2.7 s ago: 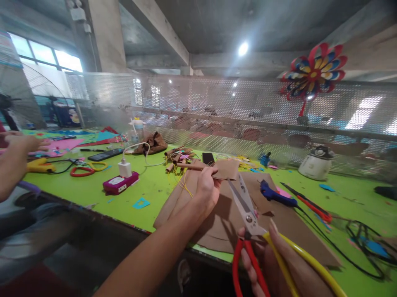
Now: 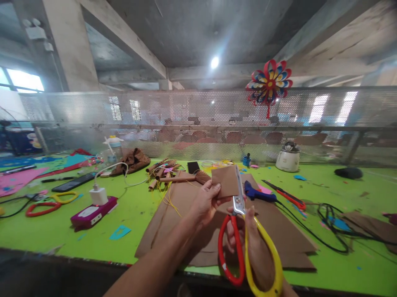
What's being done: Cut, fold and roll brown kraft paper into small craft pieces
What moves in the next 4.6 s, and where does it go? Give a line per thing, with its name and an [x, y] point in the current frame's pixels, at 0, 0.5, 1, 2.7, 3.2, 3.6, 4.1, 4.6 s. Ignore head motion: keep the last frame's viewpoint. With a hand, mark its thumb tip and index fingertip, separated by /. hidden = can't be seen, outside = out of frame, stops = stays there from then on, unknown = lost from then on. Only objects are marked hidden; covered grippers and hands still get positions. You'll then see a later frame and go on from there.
large scissors with red and yellow handles: [239, 208] [245, 202] [254, 223] [244, 224] stops
small brown kraft paper square: [225, 181] [226, 183] [202, 174] [221, 188] [223, 192] [224, 195] [225, 198] [228, 200]
brown kraft paper offcut strip: [245, 207] [245, 207] [245, 207] hidden [297, 191] [282, 193] [272, 186] [269, 189]
left hand: [223, 187]/[223, 182] [223, 188]/[222, 183] [203, 179]/[201, 178] [219, 188]/[218, 188] [221, 191]/[221, 188] unknown
right hand: [249, 208]/[227, 212] [242, 204]/[231, 203] [264, 231]/[256, 218] unknown

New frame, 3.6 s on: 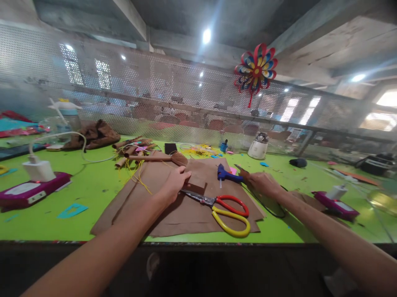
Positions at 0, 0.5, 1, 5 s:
small brown kraft paper square: [195, 177] [196, 179] [199, 181] [200, 185]
brown kraft paper offcut strip: [246, 177] [240, 171] [237, 172] [249, 174]
right hand: [250, 180]/[250, 182] [247, 177]/[248, 179] [242, 173]/[242, 178] unknown

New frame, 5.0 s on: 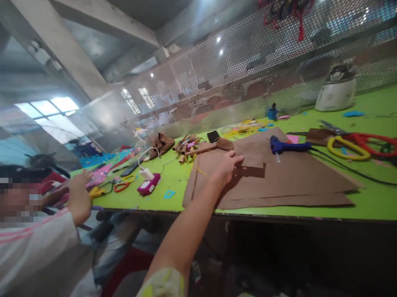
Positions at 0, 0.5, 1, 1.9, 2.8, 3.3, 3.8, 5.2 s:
small brown kraft paper square: [251, 160] [252, 161] [250, 149] [243, 158] [244, 164] [243, 162] stops
folded brown kraft paper squares: hidden hidden [300, 136] [258, 144] [255, 151] [254, 154] [253, 140] [257, 155]
left hand: [248, 158]/[245, 155] [248, 158]/[247, 155] [249, 153]/[246, 147] [239, 148]/[244, 146] [241, 148]/[246, 145] [241, 148]/[246, 146] [238, 149]/[242, 147] [243, 147]/[245, 145]

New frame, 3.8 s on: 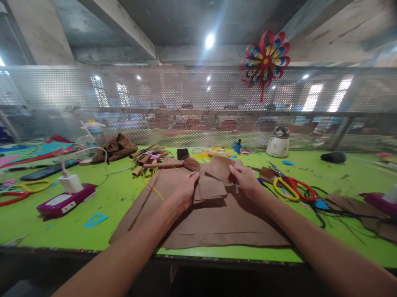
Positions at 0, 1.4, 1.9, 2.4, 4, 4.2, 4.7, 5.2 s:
small brown kraft paper square: [210, 187] [208, 189] [226, 177] [250, 219] [248, 202] [248, 209] [234, 186] [217, 180]
folded brown kraft paper squares: [219, 169] [220, 185] [274, 177] [338, 251] [267, 222] hidden hidden hidden
left hand: [203, 175]/[207, 174] [208, 174]/[211, 172] [233, 217]/[236, 195] [243, 246]/[247, 237] [246, 218]/[250, 217] [255, 237]/[254, 221] [232, 189]/[235, 169] [213, 168]/[212, 174]
right hand: [228, 167]/[231, 177] [218, 173]/[215, 179] [277, 185]/[271, 184] [347, 261]/[315, 242] [259, 227]/[244, 215] [282, 246]/[263, 227] [256, 188]/[250, 188] [224, 169]/[232, 177]

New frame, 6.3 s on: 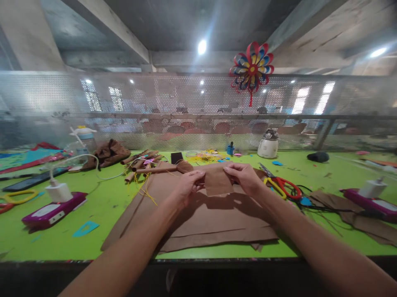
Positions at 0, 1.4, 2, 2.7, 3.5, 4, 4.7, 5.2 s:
small brown kraft paper square: [218, 180] [216, 191] [217, 186] [220, 187] [216, 190] [217, 190] stops
left hand: [207, 174]/[206, 176] [220, 184]/[222, 181] [213, 180]/[215, 177] [213, 180]/[216, 172] [208, 176]/[210, 179] [214, 181]/[216, 177] [213, 183]/[216, 175] [204, 170]/[214, 175]
right hand: [225, 170]/[226, 175] [219, 179]/[217, 183] [221, 173]/[220, 171] [222, 177]/[223, 174] [221, 180]/[223, 184] [218, 180]/[218, 179] [223, 179]/[224, 174] [224, 179]/[224, 175]

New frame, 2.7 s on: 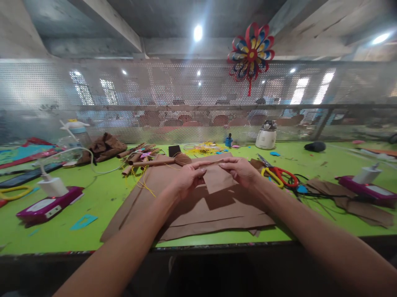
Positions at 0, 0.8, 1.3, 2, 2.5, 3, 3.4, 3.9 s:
left hand: [210, 171]/[214, 163] [205, 167]/[208, 170] [212, 172]/[214, 168] [211, 173]/[213, 165] [201, 161]/[212, 166] [211, 170]/[212, 170] [211, 171]/[213, 165] [208, 168]/[210, 162]
right hand: [220, 167]/[220, 164] [219, 171]/[221, 174] [216, 171]/[216, 170] [221, 169]/[221, 164] [221, 169]/[221, 166] [220, 168]/[220, 164] [220, 169]/[220, 164] [220, 165]/[217, 162]

